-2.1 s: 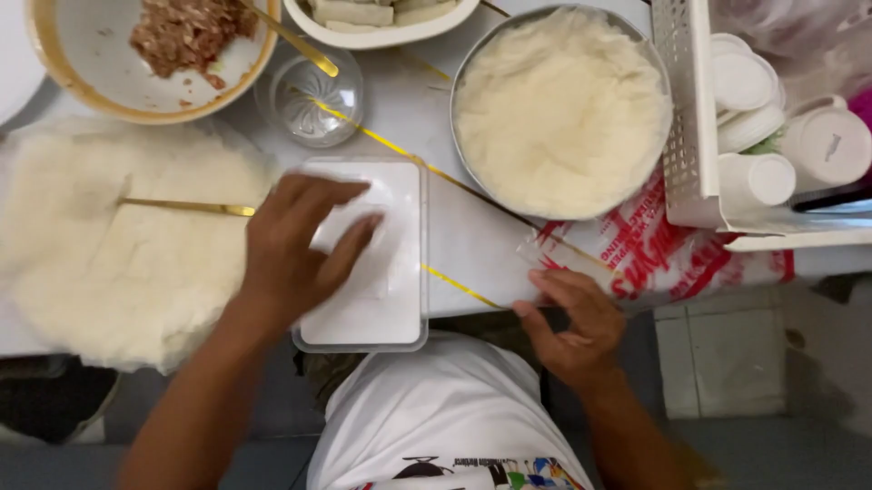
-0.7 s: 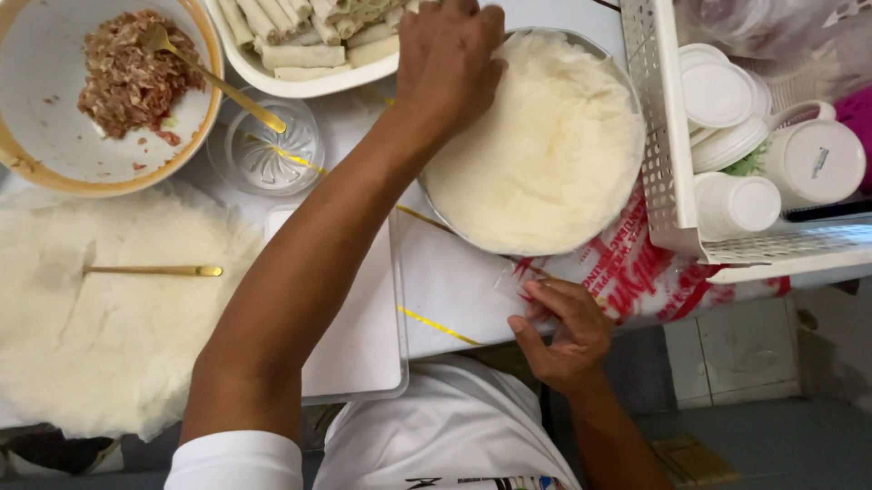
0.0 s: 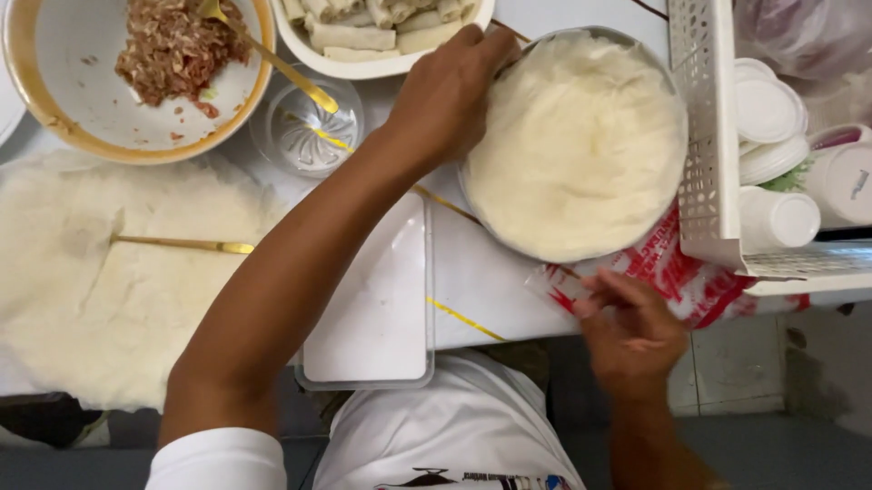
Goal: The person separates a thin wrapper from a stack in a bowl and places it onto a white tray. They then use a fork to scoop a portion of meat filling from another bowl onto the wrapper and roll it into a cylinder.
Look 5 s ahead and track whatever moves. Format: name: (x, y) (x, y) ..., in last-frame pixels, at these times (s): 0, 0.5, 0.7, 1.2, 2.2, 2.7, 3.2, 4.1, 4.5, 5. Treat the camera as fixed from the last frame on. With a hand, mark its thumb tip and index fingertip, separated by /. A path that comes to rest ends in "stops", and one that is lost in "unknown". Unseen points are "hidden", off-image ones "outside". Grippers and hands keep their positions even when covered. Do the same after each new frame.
left hand: (474, 89)/(511, 65) (460, 176)/(458, 110) (458, 184)/(452, 119) (459, 193)/(449, 124) (451, 194)/(445, 120) (471, 173)/(484, 173) (480, 181)/(486, 173) (473, 185)/(476, 177) (486, 197)/(495, 202) (481, 207)/(508, 209)
right hand: (581, 302)/(605, 273) (493, 173)/(508, 137) (471, 169)/(494, 128) (474, 171)/(488, 133) (483, 174)/(503, 138) (486, 161)/(506, 125) (501, 172)/(521, 142) (527, 191)/(555, 152) (519, 182)/(550, 134) (512, 171)/(532, 118)

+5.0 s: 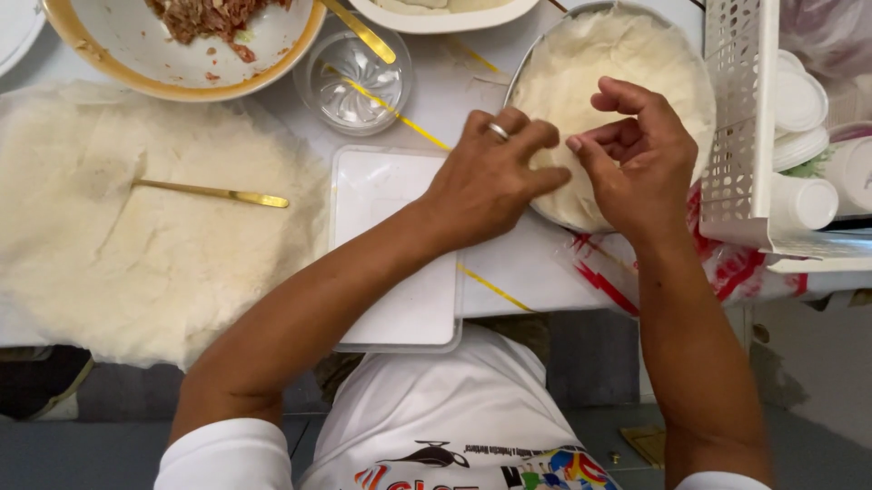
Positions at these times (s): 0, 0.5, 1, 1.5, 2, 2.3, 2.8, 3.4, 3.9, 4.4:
left hand: (534, 171)/(562, 175) (528, 176)/(554, 176) (515, 183)/(527, 193) (517, 176)/(539, 173) (514, 178)/(538, 172) (509, 176)/(527, 177) (513, 174)/(536, 170) (516, 164)/(525, 164) (510, 163)/(526, 146) (515, 169)/(529, 155)
right hand: (571, 137)/(604, 82) (563, 182)/(619, 119) (579, 172)/(599, 131) (574, 169)/(584, 136) (562, 167)/(568, 162) (579, 172)/(581, 162) (573, 170)/(576, 160) (570, 168)/(577, 147) (575, 150)/(575, 140) (606, 142)/(614, 135)

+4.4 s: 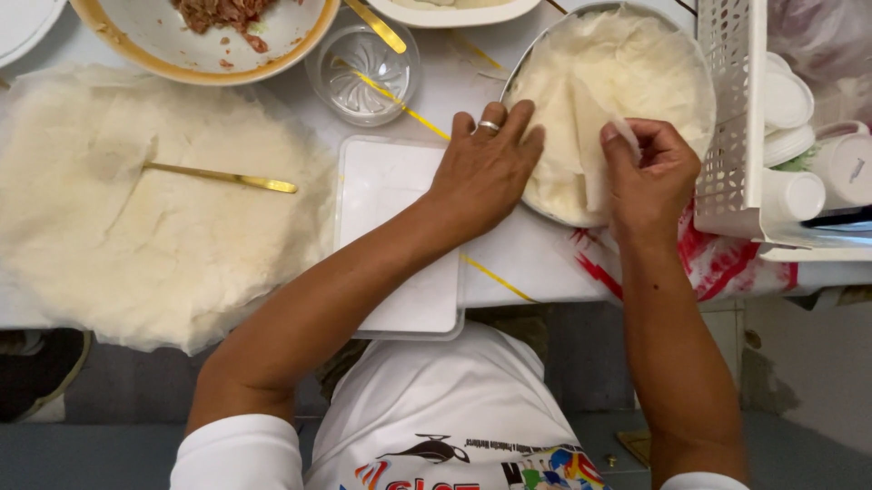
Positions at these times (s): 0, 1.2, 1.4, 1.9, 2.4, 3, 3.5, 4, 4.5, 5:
thin translucent wrapper: (610, 122) (650, 135) (680, 136) (739, 181) (569, 286) (409, 238) (467, 276) (391, 330) (377, 338) (397, 292)
left hand: (520, 157)/(533, 145) (531, 177)/(549, 169) (532, 176)/(549, 169) (586, 200)/(597, 108) (521, 263)/(534, 231) (405, 199)/(377, 217) (454, 290)/(451, 286) (372, 356)/(345, 307) (377, 292)/(371, 258) (385, 242)/(384, 212)
right hand: (607, 131)/(615, 125) (683, 117)/(689, 131) (745, 89)/(763, 113) (769, 107)/(797, 69) (601, 201)/(601, 175) (480, 178)/(494, 156) (465, 259)/(429, 242) (522, 265)/(405, 256) (509, 322)/(396, 241) (444, 266)/(444, 239)

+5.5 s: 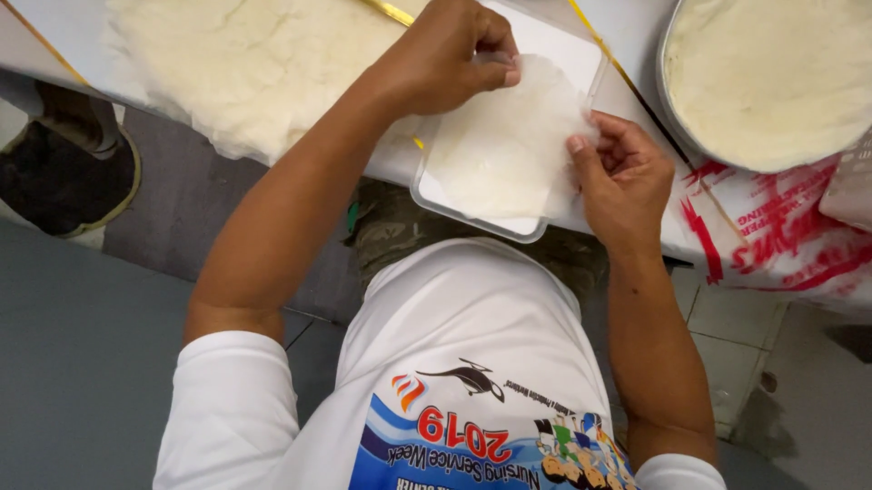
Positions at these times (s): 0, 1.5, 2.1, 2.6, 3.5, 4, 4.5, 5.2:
left hand: (517, 76)/(503, 81) (526, 72)/(518, 57) (527, 71)/(519, 52) (495, 27)/outside (409, 148)/(412, 132) (414, 148)/(418, 135) (411, 148)/(418, 142) (393, 150)/(398, 143)
right hand: (576, 138)/(587, 117) (564, 138)/(585, 108) (561, 146)/(583, 109) (607, 134)/(623, 115) (615, 132)/(630, 117) (620, 133)/(633, 118) (620, 140)/(636, 118) outside

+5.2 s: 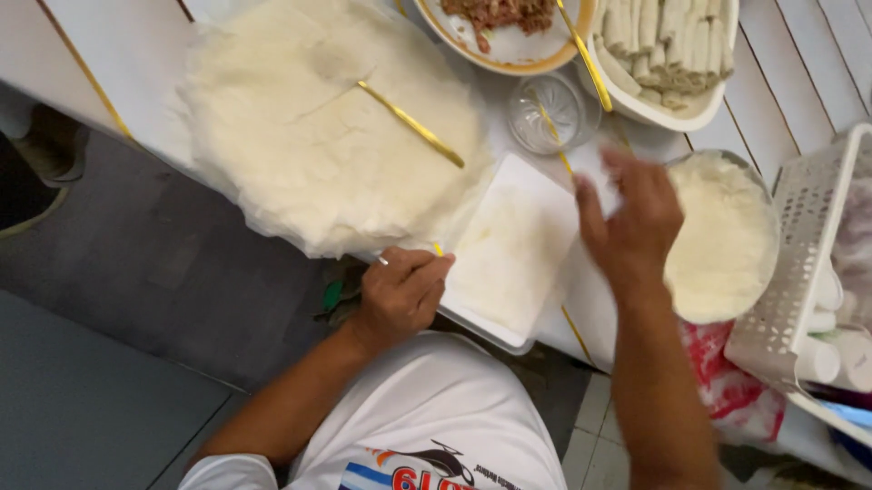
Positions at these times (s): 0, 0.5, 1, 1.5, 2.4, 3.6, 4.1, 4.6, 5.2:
gold fork: (580, 48) (566, 7) (613, 33) (639, 215) (584, 326) (568, 318) (598, 315) (624, 313) (581, 322)
small lump of meat filling: hidden outside outside (590, 164) (518, 294) hidden hidden (501, 271) (510, 299)
left hand: (444, 265)/(451, 261) (430, 261)/(443, 253) (435, 261)/(445, 250) (444, 249)/(449, 237) (496, 271)/(525, 283) (526, 291)/(518, 284) (507, 301)/(504, 296) (509, 265)/(510, 267) (510, 283)/(518, 269)
right hand: (575, 177)/(603, 152) (605, 74)/(588, 31) (648, 89)/(638, 60) (668, 257)/(664, 241) (637, 362)/(623, 344) (633, 368)/(628, 350) unknown

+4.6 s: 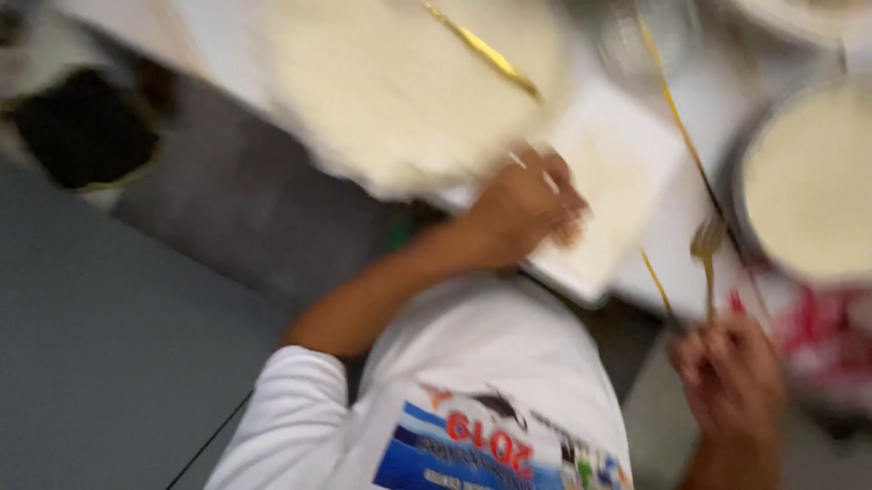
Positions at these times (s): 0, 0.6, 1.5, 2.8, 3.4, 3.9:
gold fork: (710, 286) (658, 289) outside outside outside outside
small lump of meat filling: (568, 231) (579, 255) stops
left hand: (579, 223)/(579, 226) (580, 239)/(589, 225) (599, 203)/(595, 181) (595, 192)/(591, 171) (594, 185)/(599, 165) outside
right hand: (724, 338)/(720, 323) (671, 337)/(665, 314) outside outside outside outside

